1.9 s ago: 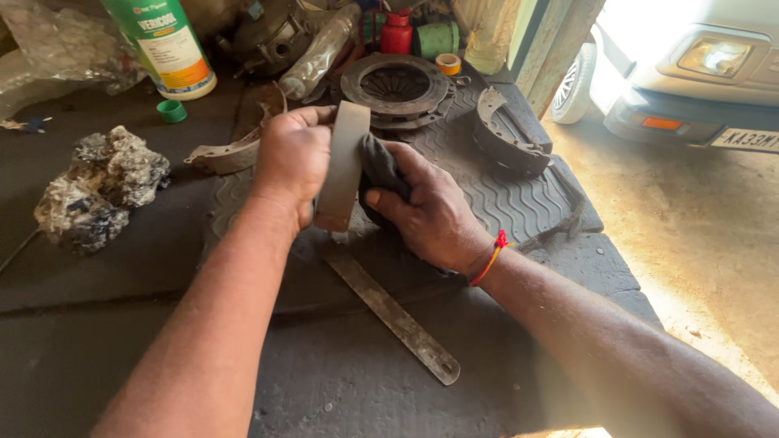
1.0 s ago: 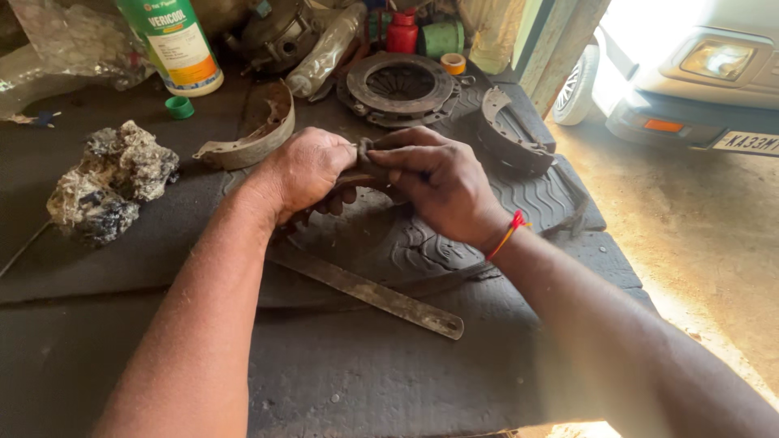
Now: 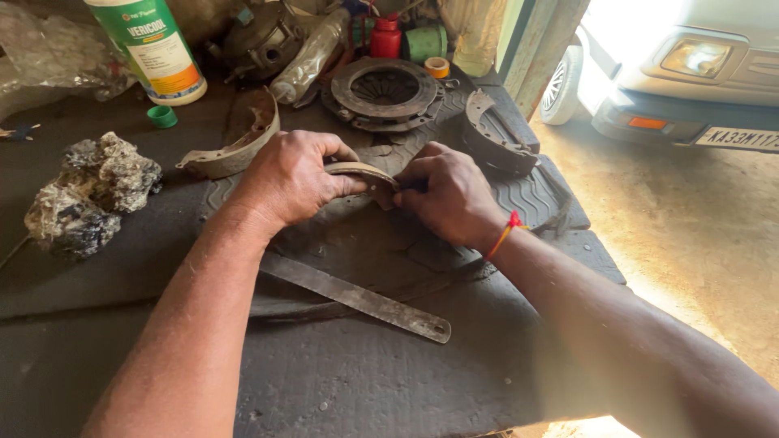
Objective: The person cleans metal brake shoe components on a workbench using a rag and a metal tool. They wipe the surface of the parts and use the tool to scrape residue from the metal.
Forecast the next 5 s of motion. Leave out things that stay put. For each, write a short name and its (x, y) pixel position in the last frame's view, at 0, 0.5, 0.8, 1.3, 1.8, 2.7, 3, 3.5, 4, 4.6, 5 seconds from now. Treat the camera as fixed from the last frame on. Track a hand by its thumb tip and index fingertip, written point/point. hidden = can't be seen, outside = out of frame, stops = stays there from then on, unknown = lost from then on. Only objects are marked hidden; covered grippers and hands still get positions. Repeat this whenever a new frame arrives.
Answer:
curved rusty metal brake shoe: (359, 174) (357, 171) (356, 171) (345, 189) (343, 184) (355, 185) (352, 188) (355, 169) (362, 167) (354, 175) (353, 179)
dark cloth rag: (411, 185) (407, 178) (429, 145) (383, 138) (321, 211) (377, 178) (400, 176) (308, 230) (334, 228) (427, 190) (465, 201)
left hand: (364, 189)/(353, 162) (364, 188)/(352, 163) (360, 180)/(345, 158) (350, 151)/(357, 171) (357, 149)/(367, 165) (356, 143)/(356, 170) (353, 143)/(351, 172) (355, 135)/(360, 166) (351, 135)/(356, 163) (356, 132)/(359, 166) (360, 136)/(360, 166)
right hand: (402, 199)/(398, 182) (398, 196)/(398, 178) (423, 158)/(419, 139) (418, 149)/(406, 127) (370, 220)/(332, 204) (398, 193)/(376, 163) (423, 192)/(412, 164) (371, 247)/(323, 232) (372, 223)/(335, 193) (453, 167)/(432, 130) (368, 318)/(385, 280)

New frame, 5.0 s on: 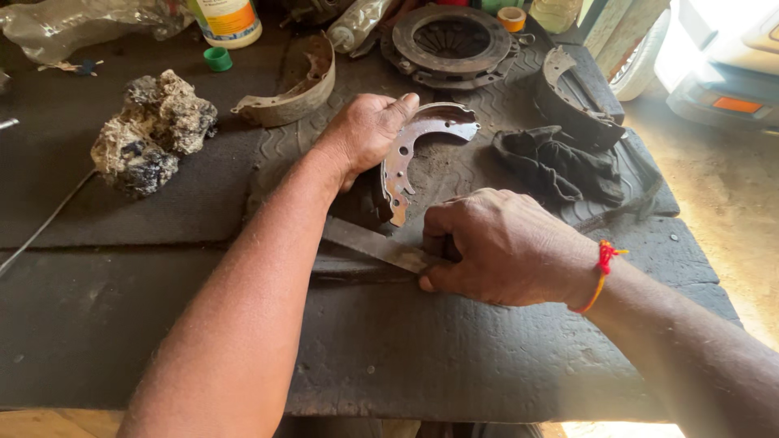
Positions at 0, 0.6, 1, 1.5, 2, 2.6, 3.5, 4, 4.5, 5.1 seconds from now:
flat metal hacksaw blade: (396, 253) (472, 209) (514, 85) (510, 74) (526, 70) (517, 78) (524, 69) (525, 72) (519, 74) (527, 75)
left hand: (415, 96)/(409, 130) (418, 118)/(426, 129) (428, 97)/(420, 120) (426, 92)/(409, 129) (425, 93)/(411, 129) (427, 92)/(411, 124) stops
right hand: (417, 288)/(436, 251) (555, 218)/(544, 214) (479, 134)/(491, 110) (450, 125)/(464, 100) (462, 112)/(481, 94) (418, 187)/(419, 171) (427, 152)/(428, 140) (425, 151)/(425, 134) (419, 157)/(423, 150) (424, 157)/(425, 146)

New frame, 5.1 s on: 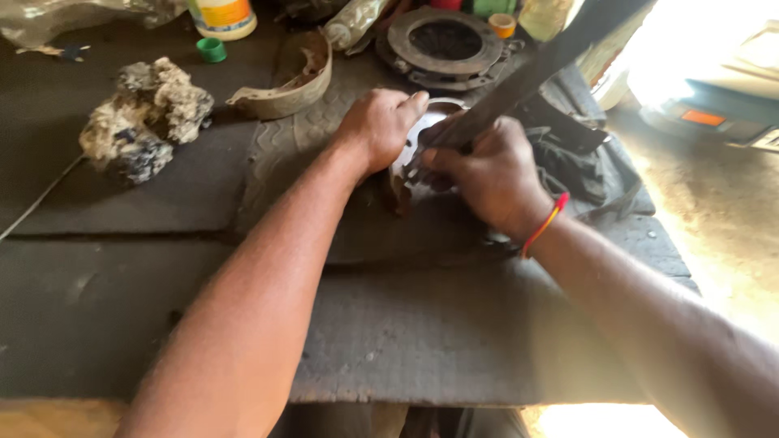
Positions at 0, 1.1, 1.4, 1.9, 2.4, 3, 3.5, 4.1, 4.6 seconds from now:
curved rusty metal brake shoe: (411, 139) (399, 109) (373, 99) (375, 93) (382, 103) (373, 101) (364, 101) (350, 92) (365, 125)
flat metal hacksaw blade: (529, 79) (572, 189) (557, 207) (590, 179) (578, 190) (592, 171) (600, 162) (610, 164) (620, 157)
left hand: (425, 91)/(411, 119) (391, 69)/(403, 71) (366, 52)/(385, 58) (383, 28)/(383, 15) (376, 15)/(384, 42) (356, 16)/(370, 32) (352, 8)/(370, 35) (345, 2)/(356, 13) (345, 17)/(349, 43)
right hand: (425, 156)/(427, 145) (470, 133)/(472, 115) (448, 168)/(460, 155) (441, 184)/(449, 169) (427, 165)/(424, 153) (436, 166)/(432, 160) (455, 166)/(455, 158) (478, 150)/(483, 139) (493, 132)/(499, 122)

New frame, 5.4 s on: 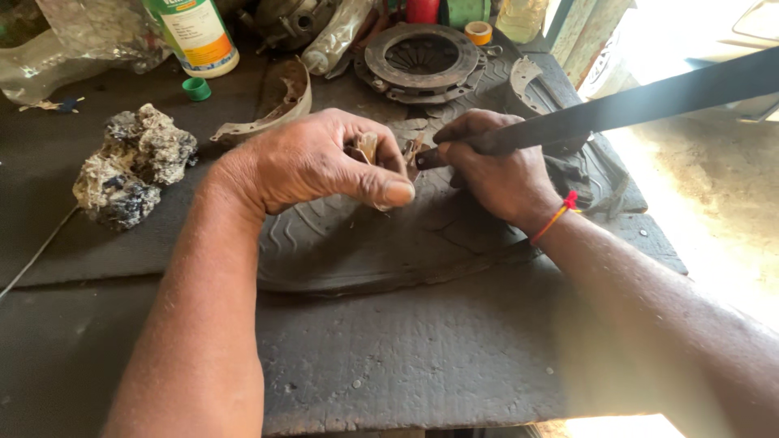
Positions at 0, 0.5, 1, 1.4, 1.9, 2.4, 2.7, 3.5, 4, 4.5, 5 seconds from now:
curved rusty metal brake shoe: (392, 161) (401, 173) (407, 188) (390, 166) (390, 157) (398, 155) (389, 152) (387, 151) (387, 153) (389, 148) (400, 145)
flat metal hacksaw blade: (596, 116) (592, 107) (599, 95) (572, 129) (576, 113) (576, 105) (574, 111) (558, 119) (529, 118) (568, 129) (565, 121)
left hand: (401, 195)/(401, 187) (391, 224)/(392, 189) (420, 277)/(401, 210) (404, 248)/(399, 198) (399, 244)/(387, 197) (406, 264)/(393, 190) (402, 263)/(395, 194) (404, 265)/(383, 188) (408, 262)/(389, 188) (403, 255)/(380, 188) (386, 242)/(382, 188)
right hand: (442, 146)/(441, 138) (429, 174)/(430, 168) (442, 147)/(438, 145) (412, 171)/(415, 166) (428, 155)/(425, 149) (422, 161)/(421, 160) (422, 185)/(422, 184) (415, 194)/(412, 185) (415, 202)/(412, 198) (427, 171)/(430, 166) (418, 185)/(415, 182)

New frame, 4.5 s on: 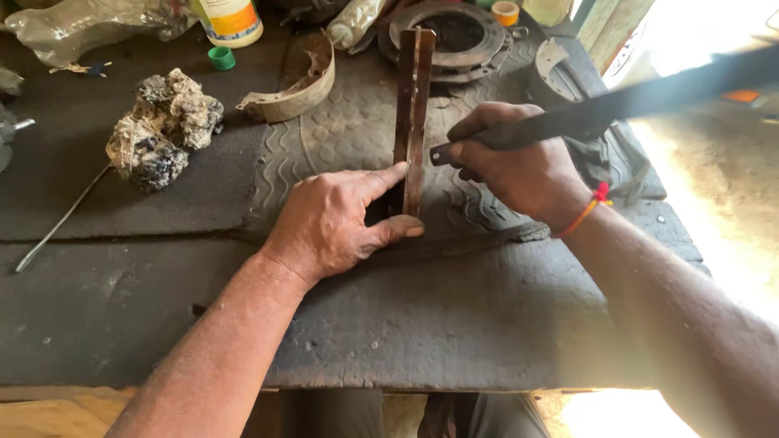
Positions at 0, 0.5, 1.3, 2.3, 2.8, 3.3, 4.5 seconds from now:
curved rusty metal brake shoe: (413, 122) (424, 120) (423, 119) (424, 127) (427, 146) (418, 158) (411, 167)
flat metal hacksaw blade: (596, 112) (595, 103) (604, 96) (621, 120) (630, 141) (625, 70) (610, 73)
left hand: (421, 231)/(399, 164) (403, 217)/(402, 164) (406, 206)/(401, 162) (421, 199)/(388, 176) (398, 172)/(377, 175) (405, 177)/(382, 183) (398, 177)/(387, 168)
right hand: (448, 149)/(451, 145) (439, 162)/(435, 160) (442, 151)/(442, 146) (438, 166)/(440, 164) (446, 142)/(443, 118) (442, 134)/(436, 120) (450, 122)/(434, 114)

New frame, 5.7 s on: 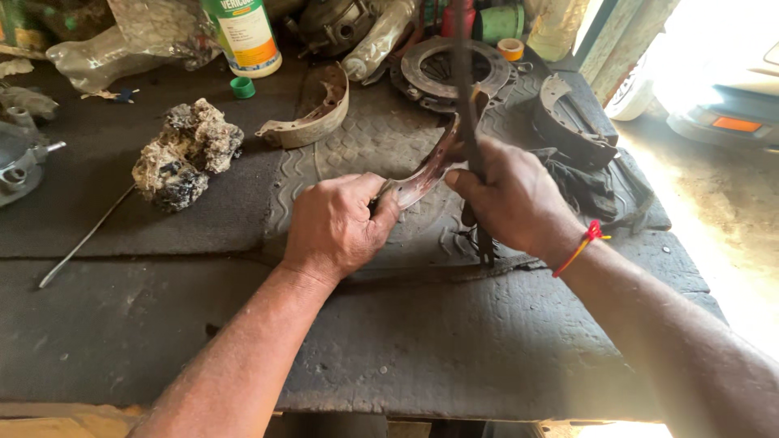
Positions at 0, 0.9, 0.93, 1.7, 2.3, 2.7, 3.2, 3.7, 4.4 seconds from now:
curved rusty metal brake shoe: (428, 173) (437, 155) (438, 156) (425, 180) (412, 180) (408, 186) (402, 183) (402, 179) (375, 161)
flat metal hacksaw blade: (469, 128) (430, 204) (431, 202) (452, 188) (469, 185) (446, 199) (455, 182) (446, 169) (440, 183)
left hand: (398, 192)/(378, 198) (393, 189)/(372, 198) (392, 188)/(372, 198) (421, 214)/(379, 148) (400, 179)/(378, 114) (398, 181)/(374, 112) (391, 173)/(360, 105) (398, 184)/(349, 102) (385, 170)/(355, 115)
right hand: (453, 179)/(451, 159) (439, 216)/(418, 156) (444, 213)/(422, 155) (462, 202)/(444, 154) (463, 191)/(436, 144) (451, 202)/(431, 149) (453, 191)/(426, 146) (464, 192)/(442, 139) (446, 203)/(430, 143)

